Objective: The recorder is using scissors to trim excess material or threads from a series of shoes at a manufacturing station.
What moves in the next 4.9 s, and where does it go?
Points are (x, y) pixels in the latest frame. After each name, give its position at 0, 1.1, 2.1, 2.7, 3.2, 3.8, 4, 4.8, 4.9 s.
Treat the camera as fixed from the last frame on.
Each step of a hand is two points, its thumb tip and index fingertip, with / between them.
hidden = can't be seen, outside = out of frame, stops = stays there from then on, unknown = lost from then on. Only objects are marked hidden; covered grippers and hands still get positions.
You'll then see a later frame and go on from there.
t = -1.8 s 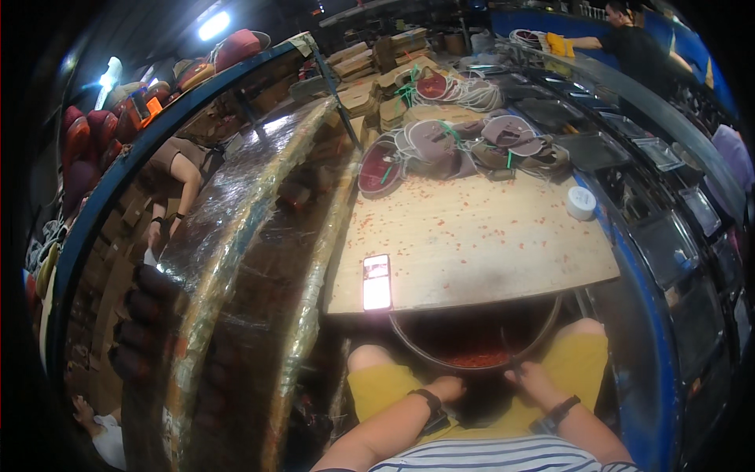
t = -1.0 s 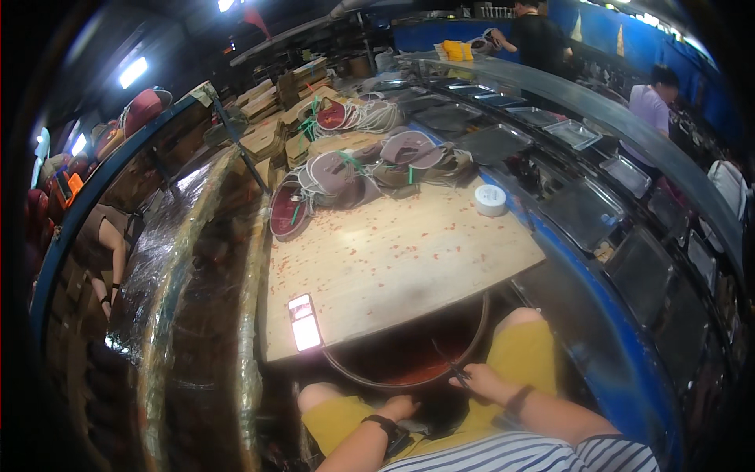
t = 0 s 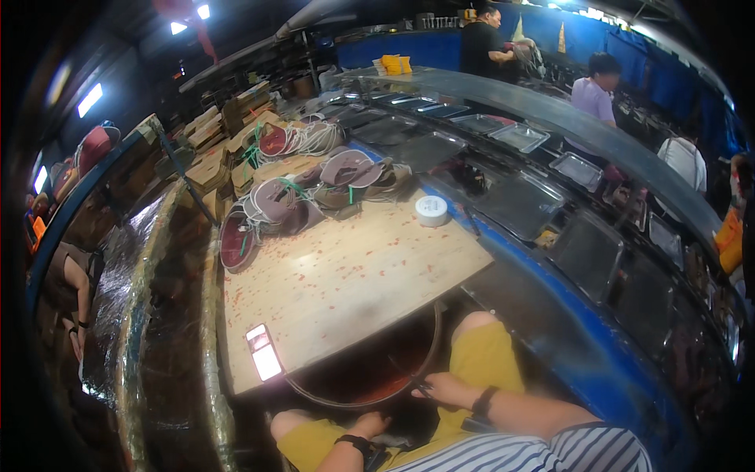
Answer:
metal scissors: (416, 381) (412, 381) (412, 381) (413, 381) (416, 380) (656, 318) (668, 343) (448, 359) (391, 391)
pair of mauve shoes with orange soles: hidden hidden hidden hidden (672, 324) (672, 324) (662, 323) (418, 324) (372, 345)
right hand: (411, 393)/(428, 394) (409, 393)/(424, 393) (409, 393)/(428, 395) (409, 393)/(427, 394) (411, 386)/(422, 383) (656, 324)/(655, 324) (670, 361)/(671, 360) (459, 358)/(463, 351) (410, 382)/(412, 376)

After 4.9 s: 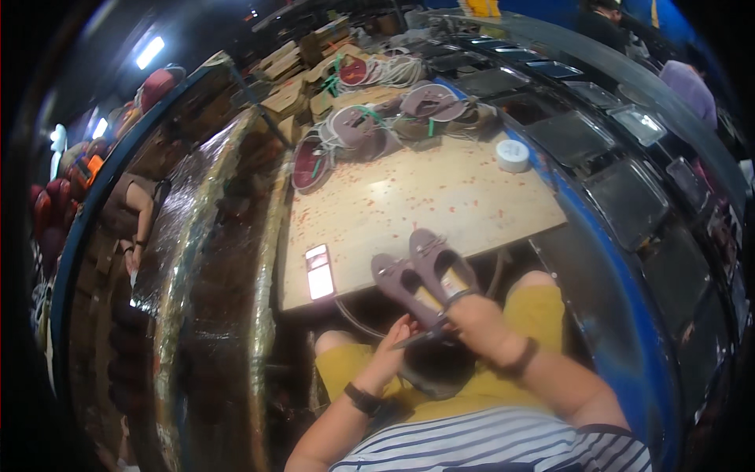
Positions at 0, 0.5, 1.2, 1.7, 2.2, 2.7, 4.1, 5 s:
metal scissors: (434, 332) (447, 335) (463, 315) (441, 328) (456, 354) (442, 366) (469, 337) (605, 296)
pair of mauve shoes with orange soles: (425, 278) (413, 281) (391, 311) (386, 343) (366, 337) (365, 323) hidden hidden
left hand: (408, 330)/(415, 323) (404, 311)/(404, 301) (382, 316)/(392, 314) (374, 346)/(385, 343) (360, 330)/(378, 330) (364, 318)/(382, 318) (202, 438)/(194, 434) (381, 343)/(388, 332)
right hand: (455, 327)/(458, 322) (457, 332)/(453, 316) (456, 337)/(473, 318) (436, 346)/(458, 335) (448, 366)/(468, 351) (441, 384)/(460, 366) (467, 357)/(486, 344) (615, 310)/(616, 304)

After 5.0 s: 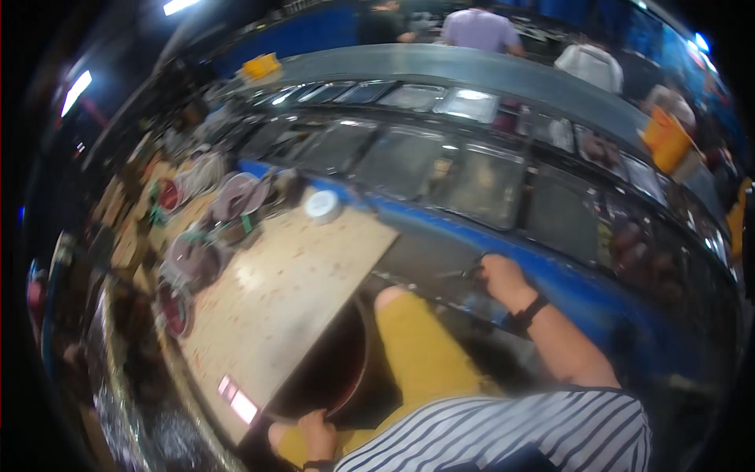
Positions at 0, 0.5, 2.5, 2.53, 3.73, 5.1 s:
metal scissors: (471, 271) (629, 242) (334, 385) (333, 385) (364, 410) (351, 389)
pair of mauve shoes with orange soles: (625, 245) (629, 240) (304, 412) (304, 413) (275, 423) hidden
left hand: (323, 424)/(321, 412) (322, 424)/(318, 415) (311, 415)/(315, 407) (311, 417)/(314, 409) (289, 418)/(295, 412) unknown
right hand: (487, 275)/(485, 270) (624, 252)/(632, 245) (343, 401)/(348, 382) (341, 402)/(347, 383) (370, 426)/(380, 402) (361, 401)/(370, 380)

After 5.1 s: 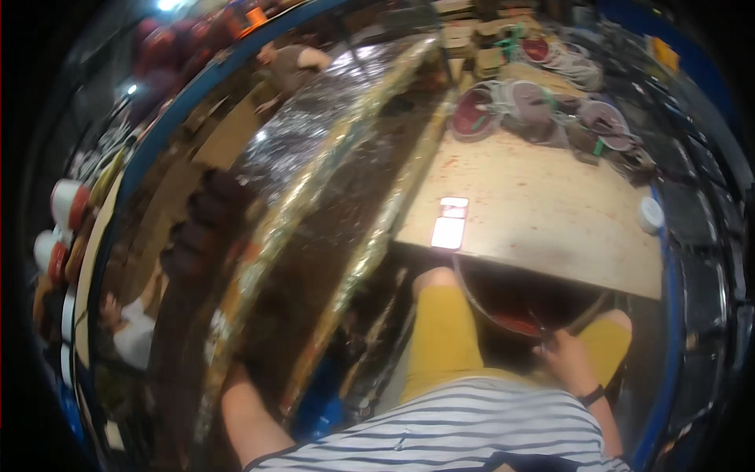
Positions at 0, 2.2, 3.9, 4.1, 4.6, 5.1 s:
metal scissors: (544, 335) (672, 411) (557, 327) (549, 331) (554, 330) (540, 352)
pair of tan loafers with orange soles: hidden (682, 397) (501, 308) (504, 312) (503, 319) (491, 281)
left hand: (237, 306)/(230, 304) (601, 346)/(626, 326) (485, 306)/(496, 310) (490, 311)/(501, 312) (488, 310)/(498, 317) (485, 277)/(490, 277)
right hand: (536, 350)/(557, 348) (669, 412)/(675, 415) (544, 339)/(561, 338) (538, 343)/(556, 339) (545, 341)/(561, 345) (530, 370)/(553, 365)

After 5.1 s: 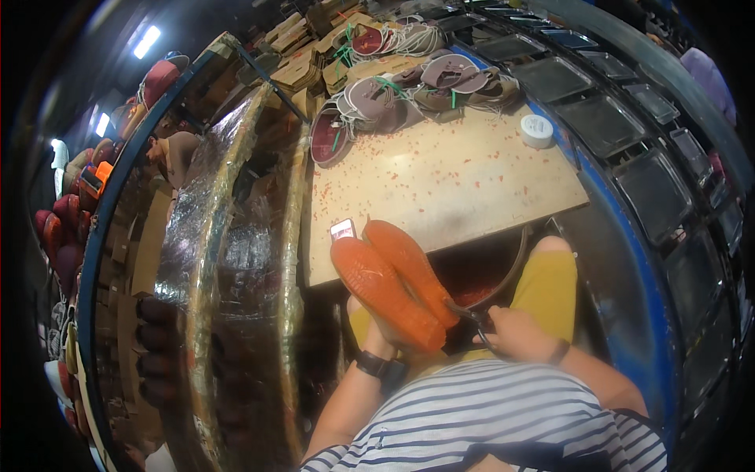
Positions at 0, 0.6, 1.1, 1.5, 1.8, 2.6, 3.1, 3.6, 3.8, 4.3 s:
metal scissors: (477, 320) (475, 323) (464, 284) (493, 282) (512, 271) (524, 260) (516, 263) (517, 266) (514, 262) (524, 283)
pair of tan loafers with orange soles: (393, 284) (397, 288) (413, 311) (445, 302) (431, 273) (264, 165) hidden hidden hidden hidden
left hand: (384, 285)/(391, 281) (394, 280)/(407, 282) (399, 318)/(410, 315) (417, 304)/(420, 302) (429, 294)/(424, 287) (287, 191)/(276, 187) (413, 308)/(416, 302) (424, 333)/(426, 305) (426, 330)/(429, 306) (431, 316)/(434, 306)
right hand: (476, 342)/(499, 323) (472, 341)/(493, 327) (458, 301)/(480, 292) (490, 294)/(511, 289) (508, 287)/(532, 277) (520, 278)/(538, 261) (520, 284)/(535, 265) (520, 283)/(531, 263) (520, 279)/(533, 264) (529, 303)/(544, 286)

